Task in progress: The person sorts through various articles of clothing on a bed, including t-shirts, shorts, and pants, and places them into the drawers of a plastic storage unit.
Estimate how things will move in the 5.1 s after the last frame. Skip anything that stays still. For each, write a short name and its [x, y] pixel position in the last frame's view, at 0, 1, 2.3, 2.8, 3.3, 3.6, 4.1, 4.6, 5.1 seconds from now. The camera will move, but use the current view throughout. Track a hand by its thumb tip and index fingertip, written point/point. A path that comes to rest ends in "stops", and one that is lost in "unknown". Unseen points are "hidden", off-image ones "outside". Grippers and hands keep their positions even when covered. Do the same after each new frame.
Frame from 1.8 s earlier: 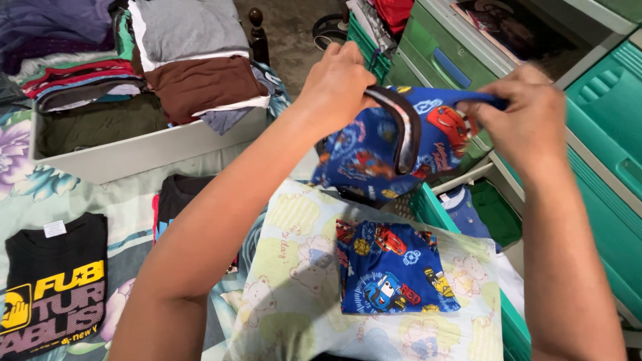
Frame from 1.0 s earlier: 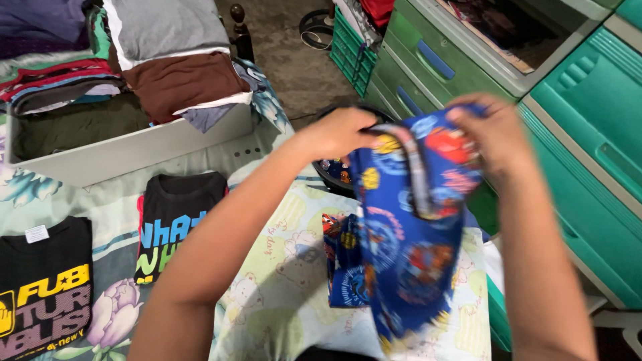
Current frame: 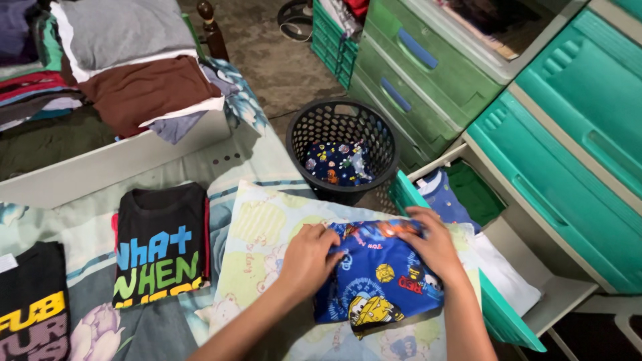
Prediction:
blue cartoon-print shirt: [379, 273] [365, 264] [499, 274] [516, 266] stops
black WHAT WHEN t-shirt stack: [162, 244] [162, 244] [162, 244] [162, 244] [162, 244] [162, 244] [170, 241] [172, 239] [178, 259]
left hand: [341, 255]/[335, 243] [337, 268]/[297, 230] [471, 256]/[477, 255] [469, 242]/[470, 240] [382, 226]/[379, 226] [352, 221]/[360, 203] [191, 285]/[188, 282] [194, 263]/[197, 259] [193, 284]/[195, 268]
right hand: [402, 234]/[410, 218] [402, 238]/[397, 246] [502, 304]/[522, 298] [503, 269]/[501, 265] [397, 224]/[400, 227] [394, 220]/[397, 220] [206, 237]/[202, 229] [211, 262]/[205, 271] [191, 275]/[192, 263]

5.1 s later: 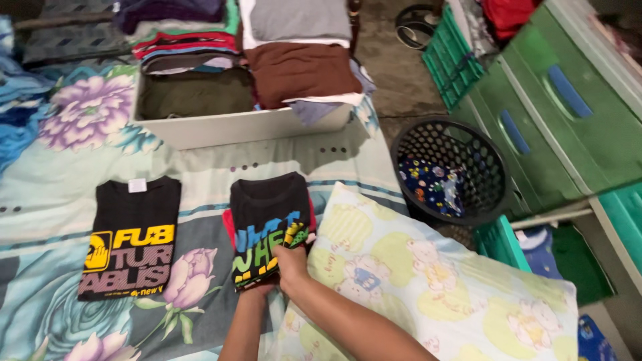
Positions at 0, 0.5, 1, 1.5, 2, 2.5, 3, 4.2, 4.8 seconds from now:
black WHAT WHEN t-shirt stack: [269, 229] [365, 223] [639, 307] [546, 289] [561, 288] [549, 285] [558, 275] stops
left hand: [268, 254]/[271, 240] [312, 177]/[342, 169] [585, 255]/[595, 244] [506, 254]/[505, 236] [526, 251]/[534, 244] [473, 258]/[474, 256] [517, 288]/[546, 265] [403, 195]/[383, 186] [394, 189]/[388, 185]
right hand: [273, 246]/[275, 236] [447, 258]/[435, 222] outside [553, 333]/[553, 329] [543, 338]/[561, 338] [515, 337]/[513, 335] [522, 296]/[538, 280] [434, 202]/[440, 195] [437, 205]/[442, 202]

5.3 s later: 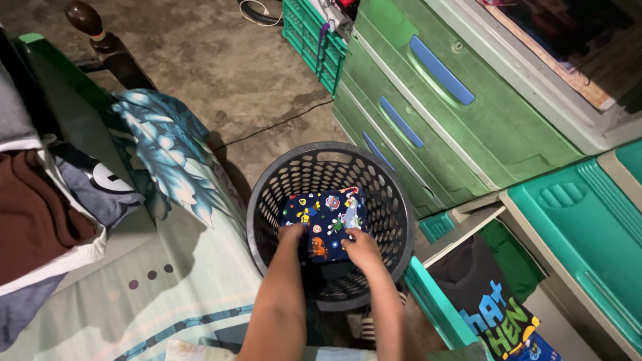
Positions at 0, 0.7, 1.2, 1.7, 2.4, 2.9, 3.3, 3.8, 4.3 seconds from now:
navy cartoon-print clothes stack: [324, 223] [337, 226] [347, 216] [348, 214] outside outside outside outside outside
left hand: [303, 226]/[287, 230] [333, 227]/[302, 226] [325, 216]/[341, 215] [333, 212]/[343, 213] [231, 356]/[283, 320] outside outside outside outside
right hand: [343, 241]/[348, 231] [340, 227]/[339, 224] [336, 223]/[374, 202] [346, 227]/[373, 204] outside outside outside outside outside

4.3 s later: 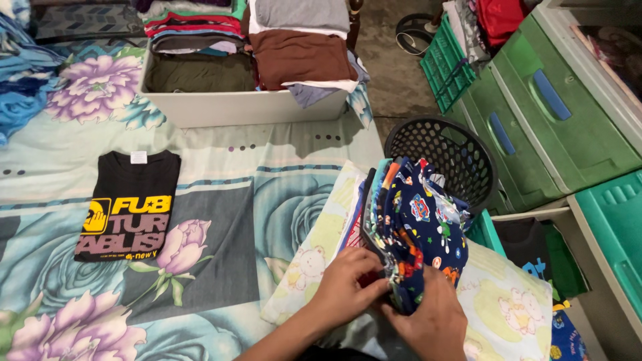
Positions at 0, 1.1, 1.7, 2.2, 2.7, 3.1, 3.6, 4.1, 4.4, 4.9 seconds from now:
navy cartoon-print clothes stack: [416, 229] [419, 231] [374, 196] [228, 185] [230, 198] [227, 188] [227, 188] [227, 188] [227, 188] hidden
red tank top stack: [351, 233] [351, 233] [351, 233] [351, 233] [351, 233] [351, 233] [412, 257] [440, 296] [484, 345] outside
left hand: [387, 285]/[378, 272] [370, 266]/[384, 255] [330, 188]/[350, 185] [208, 193]/[215, 182] [197, 222]/[190, 213] [309, 245]/[307, 226] [382, 271]/[363, 239] [364, 232]/[385, 235] [457, 297]/[452, 283] [580, 333]/[588, 327]
right hand: [390, 300]/[422, 267] [394, 301]/[429, 264] [349, 248]/[345, 226] [219, 226]/[207, 203] [279, 239]/[266, 210] [449, 265]/[438, 270] [486, 299]/[451, 279] [459, 334]/[456, 317] outside outside

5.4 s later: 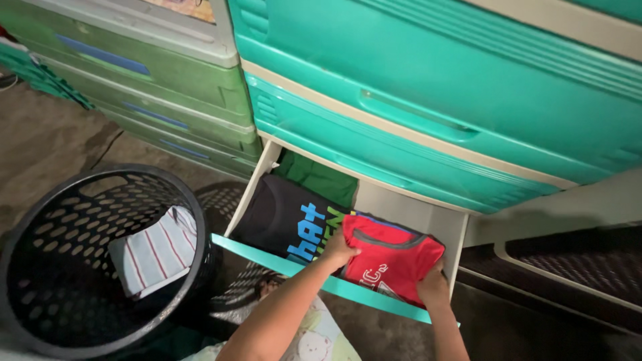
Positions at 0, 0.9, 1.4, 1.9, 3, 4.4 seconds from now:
red tank top stack: [389, 259] [406, 252] [421, 223] stops
white red-striped garment: [157, 251] [157, 251] [157, 251] [164, 246] [176, 242] [211, 329]
left hand: [361, 251]/[352, 230] [302, 217]/[284, 196] [166, 238]/[158, 238] [159, 261]/[152, 263] [172, 247]/[165, 243] [146, 335]/[163, 290]
right hand: [420, 281]/[443, 257] [338, 255]/[353, 221] [166, 241]/[167, 217] [170, 241]/[171, 222] [169, 246]/[177, 227] [325, 313]/[315, 283]

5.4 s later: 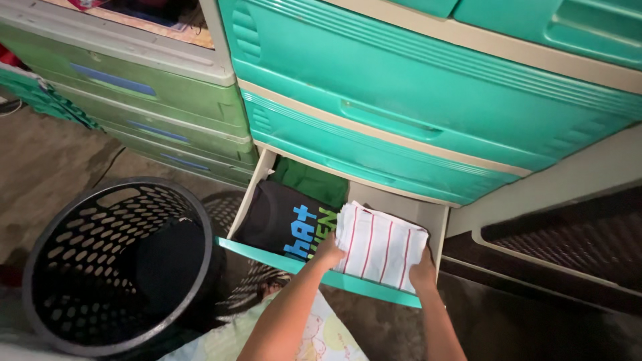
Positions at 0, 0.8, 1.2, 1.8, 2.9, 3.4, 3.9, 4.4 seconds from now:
white red-striped garment: [379, 247] [387, 230] stops
black shorts stack: [169, 261] [169, 261] [169, 261] [192, 259] [200, 265] [190, 259] [166, 257] [45, 286]
left hand: [346, 251]/[337, 234] [299, 240]/[298, 224] [178, 256]/[170, 247] [168, 259]/[169, 271] [160, 259]/[178, 263] [148, 255]/[170, 253] [111, 249]/[143, 233] outside/[2, 235]
right hand: [417, 264]/[425, 239] [359, 254]/[358, 243] [173, 252]/[168, 242] [208, 227]/[211, 224] [202, 250]/[232, 229] [184, 240]/[204, 229] [167, 235]/[203, 203] [37, 246]/[48, 213]

